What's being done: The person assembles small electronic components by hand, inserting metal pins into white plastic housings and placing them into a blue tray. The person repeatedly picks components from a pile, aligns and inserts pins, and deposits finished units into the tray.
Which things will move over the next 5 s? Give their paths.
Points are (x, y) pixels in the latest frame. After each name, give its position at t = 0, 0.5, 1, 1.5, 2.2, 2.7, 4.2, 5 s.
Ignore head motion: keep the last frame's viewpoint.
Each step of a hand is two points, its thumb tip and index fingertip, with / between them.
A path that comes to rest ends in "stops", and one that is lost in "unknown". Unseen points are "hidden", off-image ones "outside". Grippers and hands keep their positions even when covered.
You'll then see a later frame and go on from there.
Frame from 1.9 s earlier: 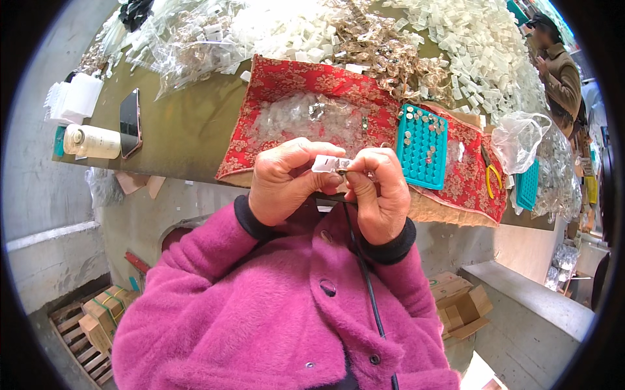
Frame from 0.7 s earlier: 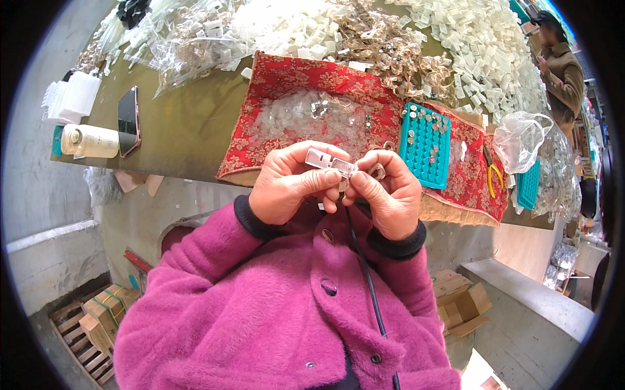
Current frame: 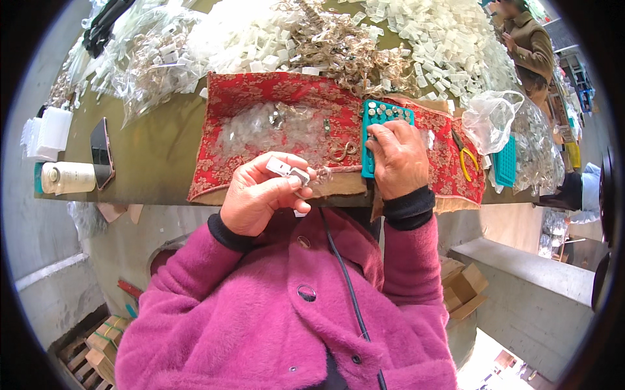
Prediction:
white plastic housing with LED wire: (288, 172) (303, 163) (312, 163) (302, 167) (311, 164) (317, 177) (299, 185) (311, 196)
left hand: (294, 180)/(301, 164) (307, 183)/(312, 163) (313, 187)/(320, 164) (301, 186)/(315, 172) (315, 188)/(320, 161) (319, 194)/(324, 174) (297, 197)/(297, 170) (312, 209)/(312, 188)
right hand: (372, 143)/(374, 125) (365, 146)/(371, 139) (338, 183)/(342, 170) (379, 166)/(387, 163) (343, 184)/(346, 175) (325, 186)/(332, 178) (314, 191)/(308, 197) (316, 198)/(314, 209)

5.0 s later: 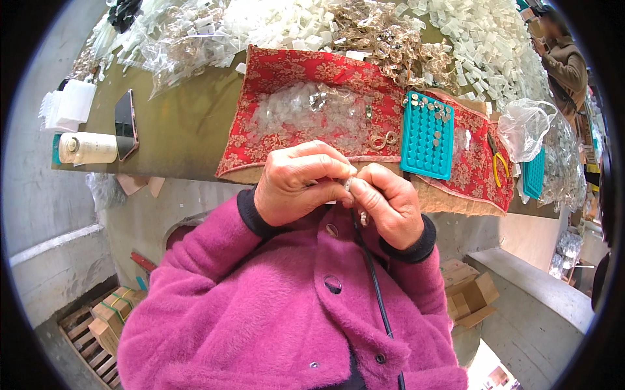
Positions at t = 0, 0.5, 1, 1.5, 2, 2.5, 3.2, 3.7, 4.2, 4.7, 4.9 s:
white plastic housing with LED wire: (348, 182) (301, 160) (308, 153) (324, 157) (331, 158) (316, 156) (306, 165) (327, 179) (229, 72) hidden hidden
left hand: (347, 196)/(351, 175) (301, 169)/(298, 148) (305, 160)/(300, 140) (322, 156)/(323, 138) (328, 162)/(336, 137) (307, 153)/(308, 142) (300, 156)/(307, 149) (318, 173)/(327, 165) (215, 77)/(226, 61) (283, 33)/(287, 20) (354, 103)/(377, 92)
right hand: (353, 186)/(349, 196) (339, 148)/(344, 138) (344, 138)/(347, 129) (347, 143)/(351, 141) (342, 147)/(345, 143) (331, 149)/(336, 140) (320, 166)/(328, 162) (333, 183)/(341, 177) (336, 155)/(337, 152) (330, 154)/(334, 150) (328, 165)/(334, 159)

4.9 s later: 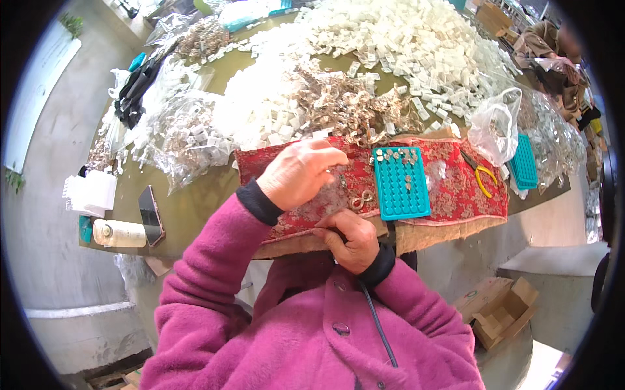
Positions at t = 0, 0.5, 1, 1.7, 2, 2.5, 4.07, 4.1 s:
coiled copper LED wire: (361, 200) (355, 187) (314, 222) (324, 232) (332, 239) (323, 218) (316, 233) (316, 233)
white hinged plastic housing: (235, 165) (235, 165) (235, 165) (235, 165) (235, 165) (234, 174) (303, 234) (302, 234)
left hand: (329, 176)/(344, 161) (321, 188)/(322, 182) (314, 227)/(306, 222) (321, 247)/(313, 235) (313, 245)/(309, 234) (233, 177)/(237, 164) (314, 244)/(306, 224) (314, 245)/(306, 224)
right hand: (321, 232)/(324, 227) (337, 224)/(341, 212) (325, 223)/(324, 215) (338, 233)/(339, 226) (329, 239)/(329, 233) (328, 226)/(330, 218) (329, 244)/(322, 231) (329, 245)/(322, 231)

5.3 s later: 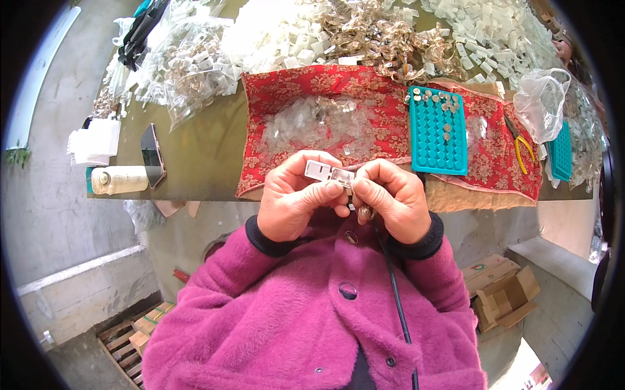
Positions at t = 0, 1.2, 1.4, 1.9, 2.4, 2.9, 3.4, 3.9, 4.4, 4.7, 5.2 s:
coiled copper LED wire: (362, 212) (369, 198) (366, 197) (369, 208) (363, 197) (361, 200) (359, 203) (363, 209) (367, 214) (369, 212) (377, 204)
white hinged plastic housing: (329, 174) (343, 170) (341, 168) (351, 184) (337, 177) (358, 170) (344, 171) (360, 182) (357, 179) (357, 177) (363, 177)
left hand: (335, 186)/(336, 164) (344, 185)/(355, 166) (346, 186)/(355, 169) (355, 200)/(362, 184) (342, 194)/(347, 177) (366, 196)/(368, 168) (350, 193)/(359, 170) (360, 210)/(368, 183) (353, 191)/(366, 182) (354, 189)/(367, 179) (356, 190)/(374, 177)
right hand: (357, 183)/(356, 186) (424, 113)/(420, 97) (425, 125)/(423, 110) (423, 126)/(424, 116) (434, 132)/(435, 123) (398, 178)/(399, 161) (387, 190)/(385, 169) (378, 204)/(371, 191) (442, 160)/(446, 149) (442, 153)/(447, 147) (407, 183)/(412, 176)

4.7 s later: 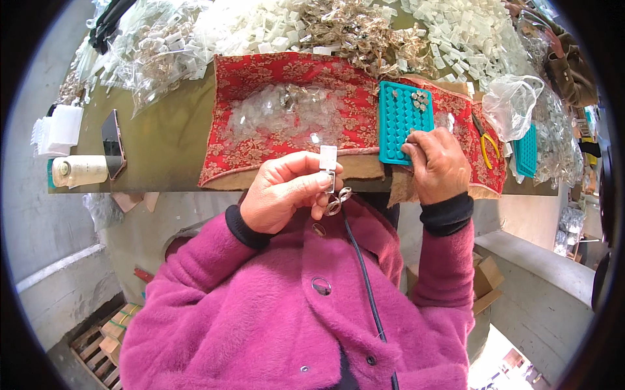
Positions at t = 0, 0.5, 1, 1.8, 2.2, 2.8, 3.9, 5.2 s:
coiled copper LED wire: (338, 201) (345, 193) hidden hidden hidden (326, 223) (317, 218) (325, 184)
white hinged plastic housing: (328, 164) (334, 165) (332, 167) (310, 179) (313, 178) (307, 191) (292, 194) (313, 154)
left hand: (323, 177)/(336, 168) (325, 178)/(342, 166) (325, 191)/(333, 175) (304, 196)/(311, 160) (303, 190)/(307, 165) (308, 204)/(306, 183) (298, 209)/(300, 182) (306, 156)/(307, 126)
right hand: (410, 145)/(415, 140) (376, 172)/(382, 165) (342, 185)/(343, 175) (319, 190)/(308, 197) (327, 174)/(311, 185) (308, 194)/(313, 204) (300, 194)/(299, 197) (325, 137)/(327, 134)

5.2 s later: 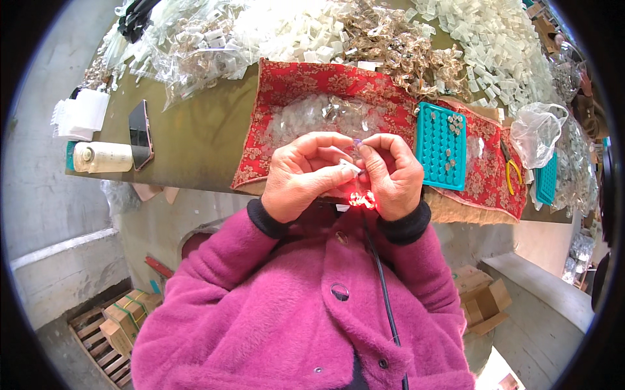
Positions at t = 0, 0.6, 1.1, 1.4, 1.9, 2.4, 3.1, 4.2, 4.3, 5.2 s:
coiled copper LED wire: (361, 199) (358, 195) (350, 198) (347, 200) (329, 195) (321, 193) (313, 189) (246, 97) (185, 36) hidden
white hinged plastic housing: (352, 169) (349, 162) (349, 162) (346, 163) (351, 165) (347, 164) (347, 168) (225, 56) (166, 19) hidden
left hand: (345, 170)/(348, 140) (343, 165)/(344, 148) (345, 164)/(348, 141) (336, 166)/(338, 146) (333, 160)/(343, 144) (331, 156)/(345, 144) (338, 160)/(347, 151) (214, 68)/(225, 49) (157, 17)/(165, 5) (359, 71)/(353, 67)
right hand: (363, 152)/(365, 149) (365, 150)/(364, 144) (365, 152)/(368, 147) (374, 150)/(381, 147) (367, 161)/(369, 153) (361, 166)/(363, 160) (362, 173)/(366, 167) (355, 168)/(359, 164) (353, 168)/(359, 164) (349, 170)/(356, 164)

